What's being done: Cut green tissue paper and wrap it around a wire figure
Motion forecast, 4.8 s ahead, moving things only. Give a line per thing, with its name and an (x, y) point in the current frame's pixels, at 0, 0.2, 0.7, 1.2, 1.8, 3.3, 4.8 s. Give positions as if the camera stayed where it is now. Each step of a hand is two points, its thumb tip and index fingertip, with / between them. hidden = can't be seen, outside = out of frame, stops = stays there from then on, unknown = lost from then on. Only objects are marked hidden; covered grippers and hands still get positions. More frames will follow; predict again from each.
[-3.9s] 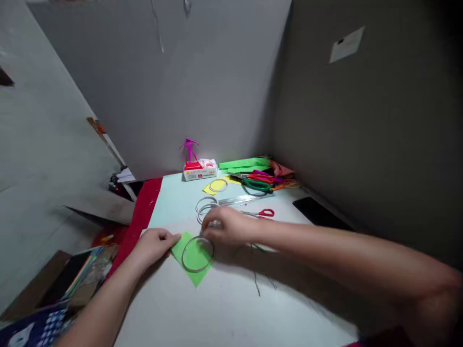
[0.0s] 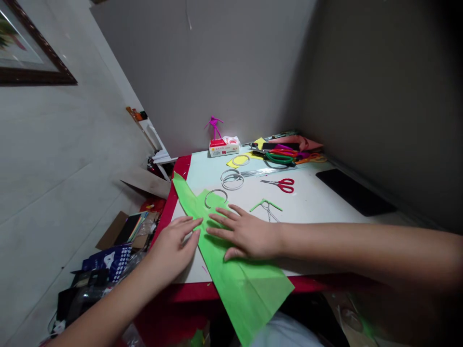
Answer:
large green tissue paper sheet: (231, 265) (229, 257) (243, 251) (235, 230) (261, 239) (255, 250) (255, 237)
red-handled scissors: (281, 184) (281, 184) (281, 184) (281, 184) (280, 184) (337, 200) (343, 219)
wire figure with green arms: (267, 209) (267, 209) (257, 196) (264, 186) stops
left hand: (199, 229)/(204, 221) (207, 218)/(206, 201) (214, 220)/(199, 202) (220, 224)/(213, 197) (261, 248)/(267, 220) (292, 220)/(287, 209) (279, 206)/(280, 211)
right hand: (224, 264)/(209, 233) (244, 296)/(222, 256) (261, 221)/(256, 198) (266, 295)/(244, 246) (287, 183)/(286, 185) (327, 207)/(322, 205) (342, 226)/(349, 233)

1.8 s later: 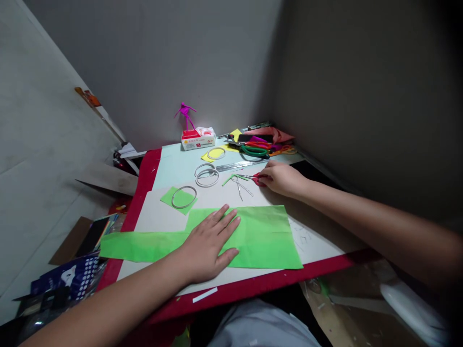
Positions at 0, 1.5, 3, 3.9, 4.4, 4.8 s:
large green tissue paper sheet: (235, 241) (230, 251) (230, 239) stops
red-handled scissors: (255, 178) (308, 190) (311, 208) (321, 228) (312, 225) (309, 224)
left hand: (235, 252)/(241, 221) (265, 218)/(261, 206) (252, 205)/(254, 210) (257, 209)/(255, 212) stops
right hand: (260, 178)/(260, 180) (297, 205)/(293, 202) (311, 221)/(316, 227) (350, 256)/(345, 243) (340, 251)/(338, 237) (335, 248)/(334, 237)

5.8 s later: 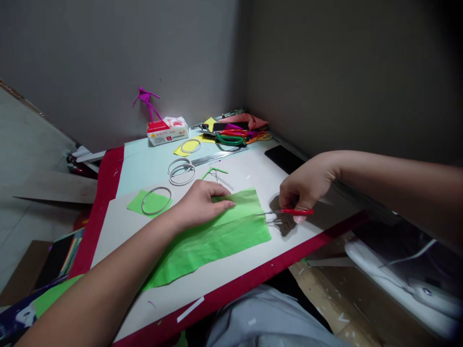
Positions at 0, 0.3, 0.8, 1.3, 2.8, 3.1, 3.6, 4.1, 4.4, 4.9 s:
red-handled scissors: (284, 211) (281, 210) (279, 208) (281, 209) (274, 208) (274, 207) (275, 207) (272, 210) (275, 207) (268, 209)
right hand: (302, 231)/(308, 220) (302, 230)/(306, 220) (298, 229)/(299, 218) (301, 230)/(301, 217) (293, 227)/(295, 212) (289, 227)/(297, 213) (288, 225)/(296, 214) (285, 228)/(293, 215) (287, 227)/(295, 214) (285, 230)/(290, 214)

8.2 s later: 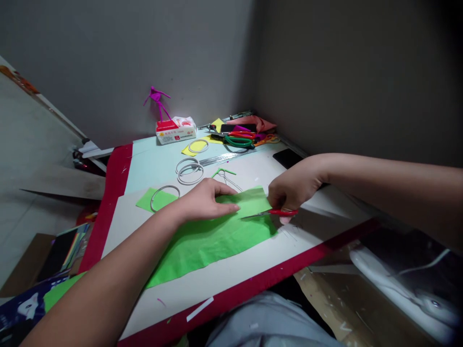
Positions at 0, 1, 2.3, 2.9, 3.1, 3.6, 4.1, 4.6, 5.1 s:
red-handled scissors: (271, 212) (277, 222) (266, 218) (266, 217) (265, 217) (265, 218) (262, 219) stops
left hand: (238, 210)/(242, 206) (241, 222)/(233, 220) (238, 213)/(232, 215) (239, 212)/(230, 214) (239, 212)/(230, 214) (239, 213)/(232, 214) (239, 213)/(232, 215) (240, 212)/(234, 214) (238, 216)/(227, 218)
right hand: (284, 232)/(294, 219) (292, 246)/(300, 228) (292, 244)/(277, 228) (288, 239)/(274, 228) (286, 237)/(274, 226) (287, 243)/(281, 227) (281, 238)/(269, 227) (280, 238)/(271, 223) (281, 240)/(275, 223)

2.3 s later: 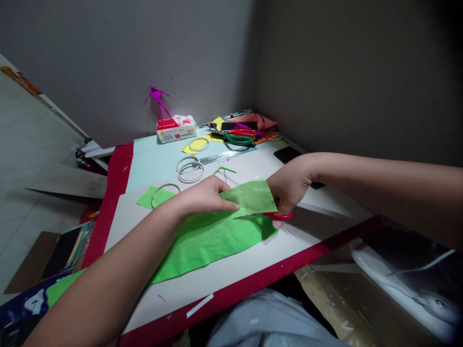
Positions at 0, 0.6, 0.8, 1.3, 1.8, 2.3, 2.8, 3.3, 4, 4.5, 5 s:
red-handled scissors: (266, 215) (266, 214) (265, 213) (265, 215) (262, 215) (261, 215) (261, 215) (261, 217) (255, 217) (252, 215) hidden
left hand: (238, 210)/(232, 212) (239, 209)/(230, 211) (239, 209)/(230, 211) (239, 210)/(232, 211) (239, 210)/(232, 212) (240, 209)/(234, 211) (238, 213)/(227, 215) (230, 221)/(218, 218) (234, 215)/(219, 215) (234, 214)/(220, 214) (230, 221)/(219, 215)
right hand: (291, 240)/(277, 224) (288, 235)/(274, 225) (286, 233)/(274, 223) (287, 239)/(281, 223) (281, 235)/(270, 224) (280, 235)/(272, 220) (280, 236)/(275, 220) (274, 236)/(270, 219) (258, 222)/(266, 209) (269, 234)/(263, 218) unknown

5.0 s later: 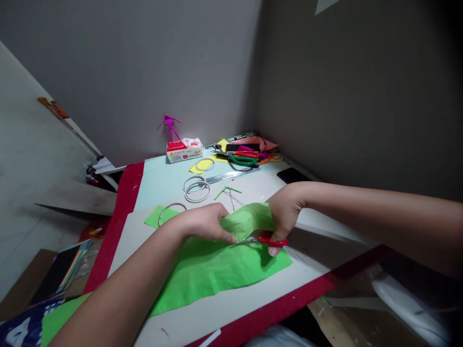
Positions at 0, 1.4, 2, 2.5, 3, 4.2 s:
red-handled scissors: hidden (260, 239) (260, 240) (258, 240) hidden (251, 243)

